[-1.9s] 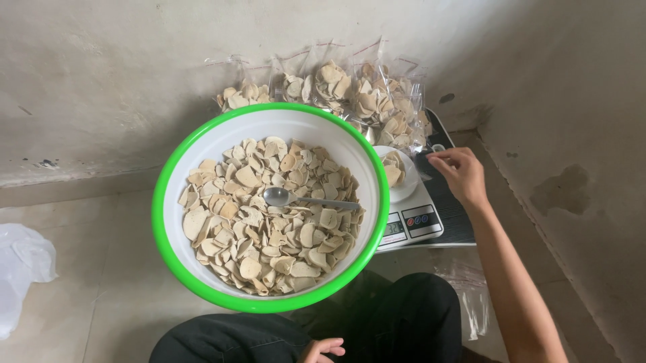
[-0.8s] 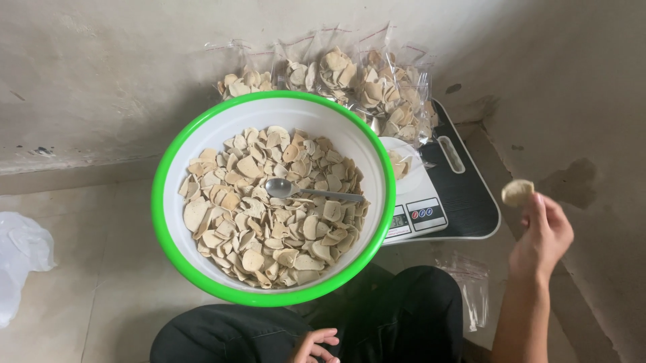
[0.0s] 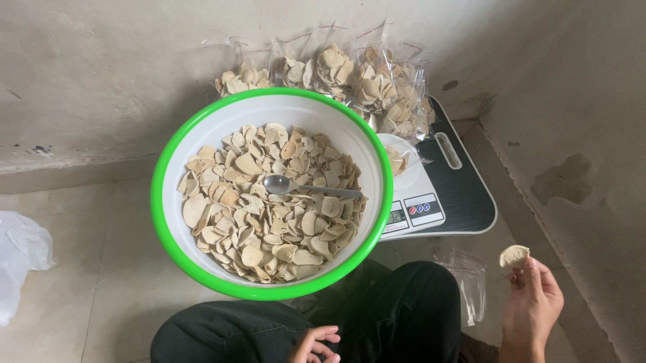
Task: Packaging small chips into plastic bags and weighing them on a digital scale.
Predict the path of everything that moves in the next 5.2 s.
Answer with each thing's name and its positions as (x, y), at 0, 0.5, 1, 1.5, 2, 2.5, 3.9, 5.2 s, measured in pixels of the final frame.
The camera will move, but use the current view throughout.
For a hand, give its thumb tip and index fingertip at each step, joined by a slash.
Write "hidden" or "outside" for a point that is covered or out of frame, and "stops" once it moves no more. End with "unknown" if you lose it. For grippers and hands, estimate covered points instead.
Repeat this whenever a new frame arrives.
small clear plastic bag of chips: (401, 160) (401, 160) (401, 160) (401, 160) (430, 153) (431, 233) (408, 161) (402, 159)
round beige chip: (514, 256) (423, 278) hidden hidden hidden hidden hidden hidden
left hand: (337, 359)/(331, 329) (339, 358)/(332, 330) (334, 359)/(330, 332) (332, 355)/(331, 331) (337, 362)/(333, 336) (402, 316)/(381, 249) (334, 352)/(336, 331) (278, 359)/(287, 345)
right hand: (531, 263)/(526, 259) (429, 263)/(421, 267) (459, 156)/(457, 147) (425, 164)/(433, 151) (449, 132)/(439, 126) (478, 191)/(469, 189) (413, 166)/(419, 155) (464, 248)/(461, 241)

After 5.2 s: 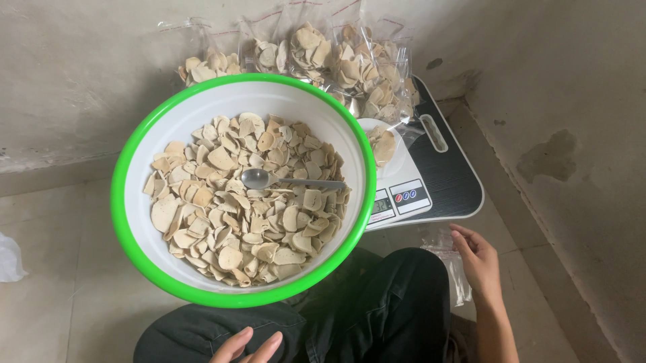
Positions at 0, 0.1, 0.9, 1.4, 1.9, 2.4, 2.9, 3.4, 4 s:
small clear plastic bag of chips: (388, 142) (388, 142) (388, 142) (388, 142) (388, 142) (388, 142) (388, 142) (388, 142) (424, 150)
round beige chip: hidden hidden hidden (393, 133) (337, 149) hidden hidden hidden hidden
left hand: (268, 358)/(277, 343) (269, 361)/(278, 344) (257, 353)/(257, 337) (244, 355)/(240, 337) (246, 360)/(246, 343) (238, 360)/(244, 344) (229, 359)/(228, 344) (223, 355)/(225, 340) unknown
right hand: (455, 236)/(451, 229) (451, 236)/(448, 228) (407, 130)/(409, 125) (401, 130)/(404, 125) (357, 138)/(360, 127) (460, 265)/(447, 257) (446, 275)/(435, 267) (439, 216)/(446, 196) (444, 157)/(439, 154)

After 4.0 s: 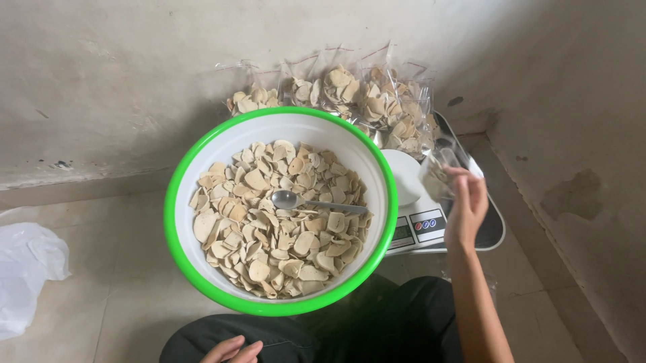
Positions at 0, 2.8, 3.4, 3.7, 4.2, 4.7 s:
clear plastic zip bag: hidden hidden (514, 278) (371, 298) (342, 289) (329, 240)

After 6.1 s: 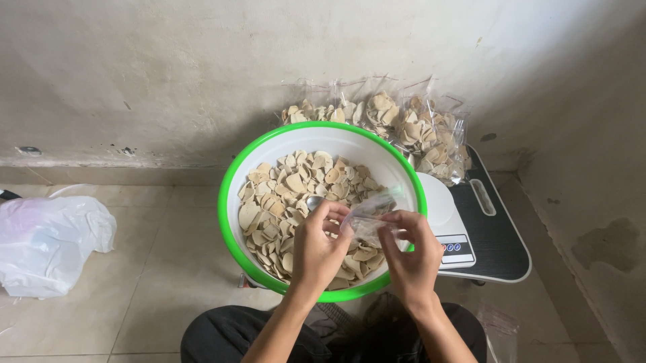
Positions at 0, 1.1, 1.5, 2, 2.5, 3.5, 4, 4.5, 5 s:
clear plastic zip bag: (369, 215) (342, 205) (375, 209) (372, 208) (354, 195) (298, 174) (307, 175) stops
metal spoon: (316, 204) (316, 204) (316, 204) (316, 204) (328, 197) (340, 190) (361, 256) (352, 226) (327, 251)
left hand: (353, 230)/(351, 214) (334, 210)/(331, 183) (357, 227)/(358, 190) (380, 233)/(377, 196) (339, 222)/(367, 172) (293, 192)/(288, 150) (299, 202)/(297, 152) (306, 200)/(301, 158) (305, 198)/(298, 156)
right hand: (380, 231)/(390, 218) (361, 243)/(350, 218) (403, 210)/(347, 202) (421, 209)/(353, 202) (419, 187)/(351, 183) (373, 198)/(377, 199) (410, 268)/(380, 257) (389, 235)/(371, 230) (356, 253)/(341, 250)

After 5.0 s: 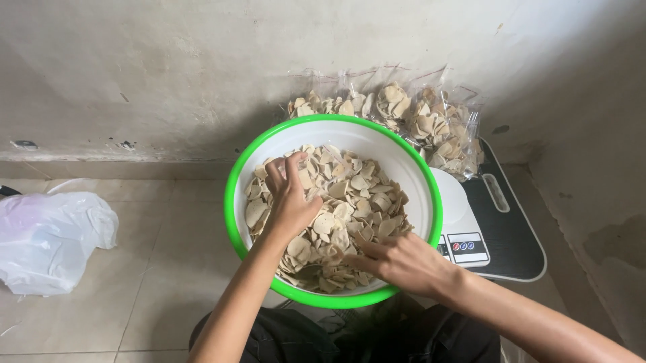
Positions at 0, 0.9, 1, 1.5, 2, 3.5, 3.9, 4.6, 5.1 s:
clear plastic zip bag: (320, 174) (322, 167) (322, 167) (324, 166) (320, 162) (324, 160) (324, 159) (321, 155) (316, 148)
metal spoon: (341, 263) (369, 180) (370, 183) (362, 186) (369, 184) (352, 197) (366, 201) (383, 106) (371, 185)
left hand: (313, 200)/(306, 156) (311, 188)/(310, 151) (311, 190)/(310, 152) (315, 188)/(308, 145) (315, 184)/(306, 141) (322, 184)/(313, 146) (320, 183)/(312, 144) (326, 180)/(311, 142) (331, 170)/(306, 134)
right hand: (367, 259)/(352, 256) (389, 175)/(383, 179) (390, 183)/(379, 183) (383, 180)/(373, 182) (400, 170)/(382, 174) (373, 197)/(359, 196) (395, 190)/(378, 193) (422, 113)/(409, 104) (384, 182)/(370, 184)

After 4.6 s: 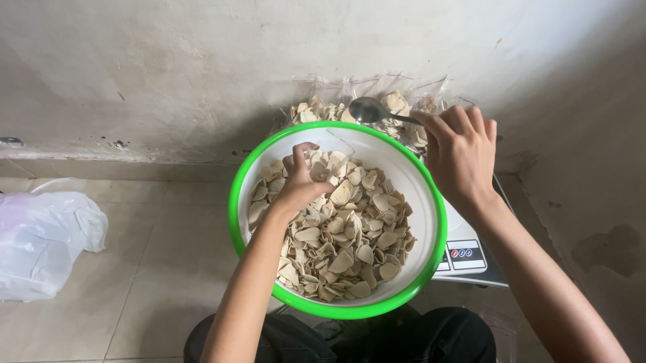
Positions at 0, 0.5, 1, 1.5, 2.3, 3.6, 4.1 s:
metal spoon: (390, 115) (373, 193) (356, 210) (371, 123) (344, 219) (362, 233) (369, 226)
right hand: (427, 123)/(415, 114) (385, 189)/(372, 191) (381, 205)/(366, 203) (417, 131)/(402, 120) (387, 220)/(363, 216) (384, 230)/(369, 235) (399, 218)/(375, 221)

